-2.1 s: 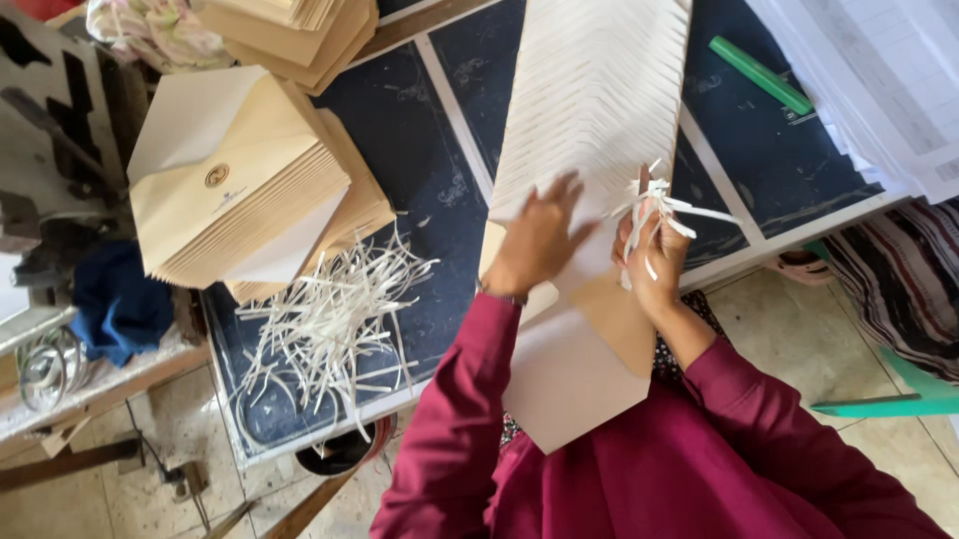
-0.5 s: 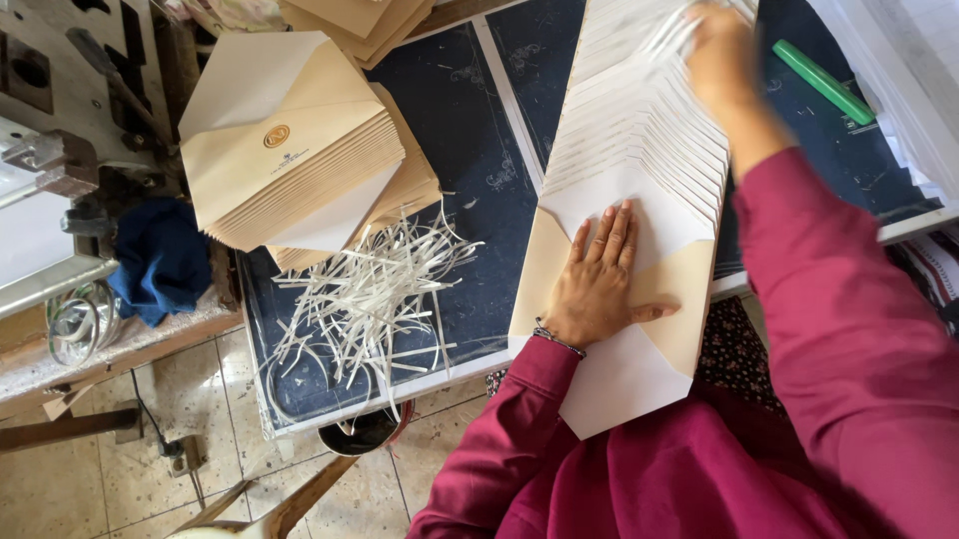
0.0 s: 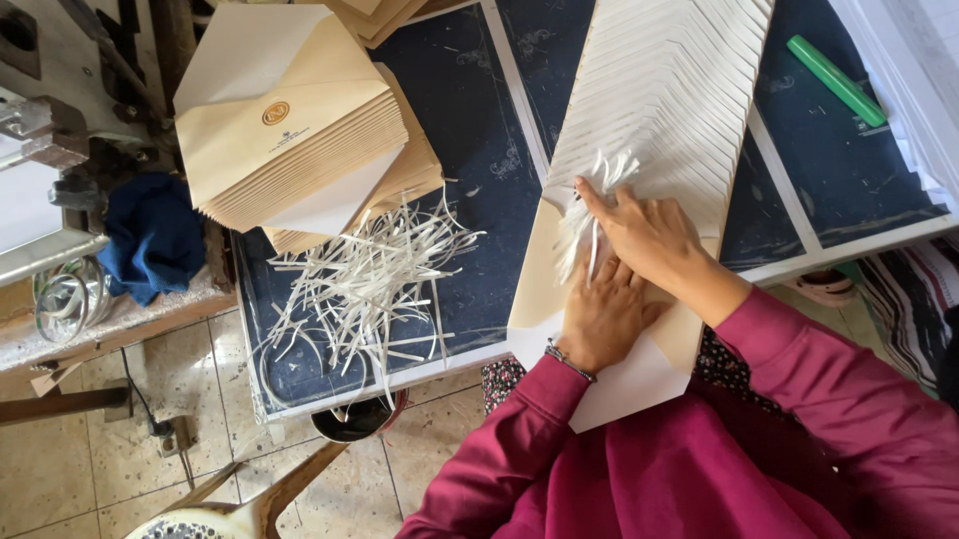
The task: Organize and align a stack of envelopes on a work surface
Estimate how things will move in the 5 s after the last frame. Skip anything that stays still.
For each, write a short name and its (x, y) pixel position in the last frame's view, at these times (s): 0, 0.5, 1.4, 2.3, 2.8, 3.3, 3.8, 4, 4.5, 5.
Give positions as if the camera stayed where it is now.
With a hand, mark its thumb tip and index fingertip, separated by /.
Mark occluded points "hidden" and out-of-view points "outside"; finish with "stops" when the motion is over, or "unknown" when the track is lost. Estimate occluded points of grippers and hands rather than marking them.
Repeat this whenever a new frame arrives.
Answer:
bunch of white paper strips: (595, 202) (583, 154) (605, 167) (638, 136) (719, 235) (698, 215) (692, 178) (701, 158) (827, 82) (688, 158)
left hand: (675, 317)/(650, 262) (666, 318)/(645, 267) (668, 317)/(651, 253) (665, 314)/(648, 242) (668, 320)/(649, 250) (671, 322)/(653, 254) (667, 325)/(663, 256) (665, 327)/(664, 257) (663, 330)/(663, 261) (667, 332)/(649, 257)
right hand: (616, 227)/(579, 193) (585, 186)/(571, 149) (616, 198)/(593, 159) (640, 162)/(623, 130) (728, 251)/(730, 228) (699, 249)/(702, 206) (701, 204)/(701, 172) (710, 184)/(710, 153) (813, 132)/(797, 122) (693, 189)/(689, 158)

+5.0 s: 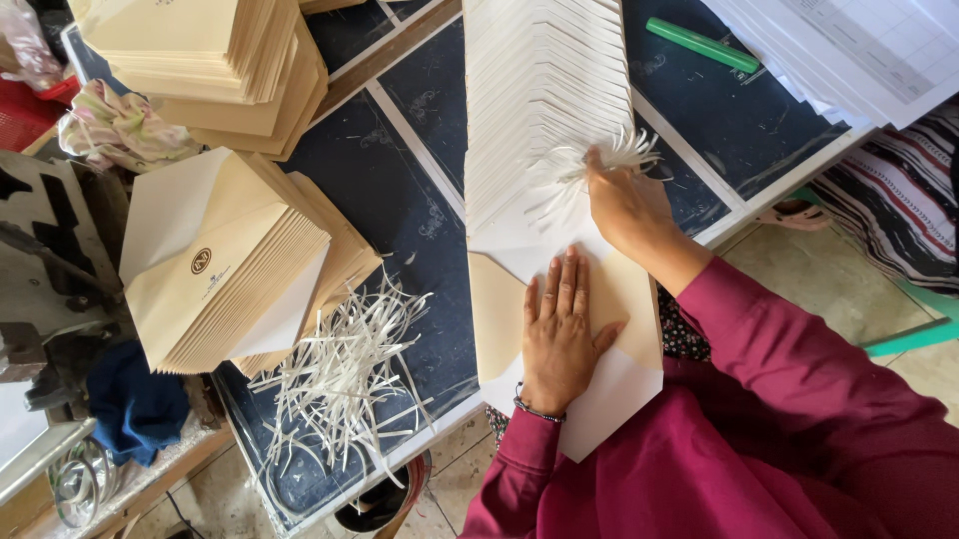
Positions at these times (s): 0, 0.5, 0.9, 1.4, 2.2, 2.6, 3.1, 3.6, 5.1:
bunch of white paper strips: (593, 162) (590, 158) (583, 161) (580, 159) (659, 58) (594, 130) (589, 79) (581, 85) (635, 17)
right hand: (607, 189)/(596, 160) (598, 179)/(594, 154) (598, 182)/(592, 156) (593, 181)/(587, 155) (674, 100)/(666, 93) (614, 157)/(605, 125) (602, 95)/(592, 93) (588, 101)/(581, 93) (642, 49)/(629, 65)

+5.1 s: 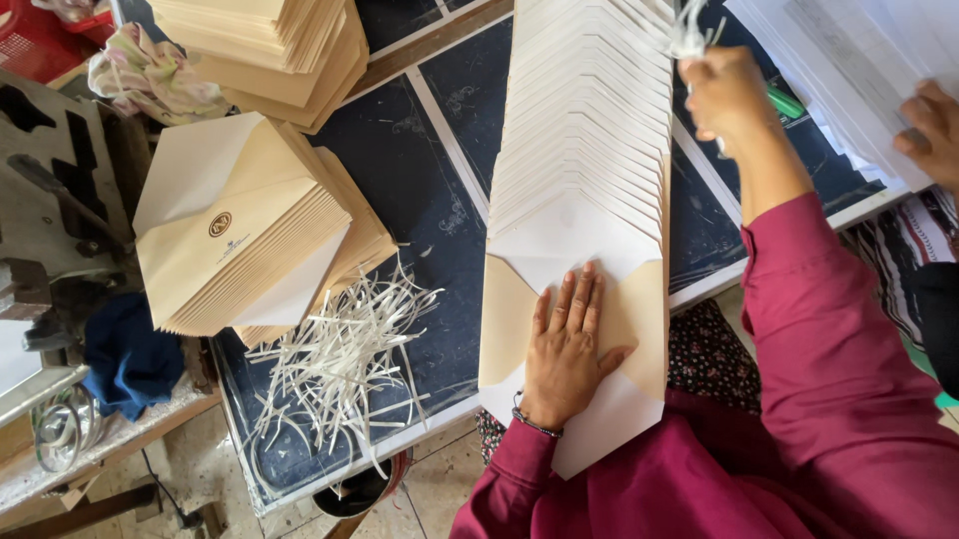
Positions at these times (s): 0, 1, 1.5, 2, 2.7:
bunch of white paper strips: (692, 45) (602, 103) (667, 62) (633, 146) (662, 155)
right hand: (694, 78)/(677, 92) (611, 123)/(607, 117) (660, 92)/(653, 103) (645, 172)/(634, 136) (672, 182)/(657, 156)

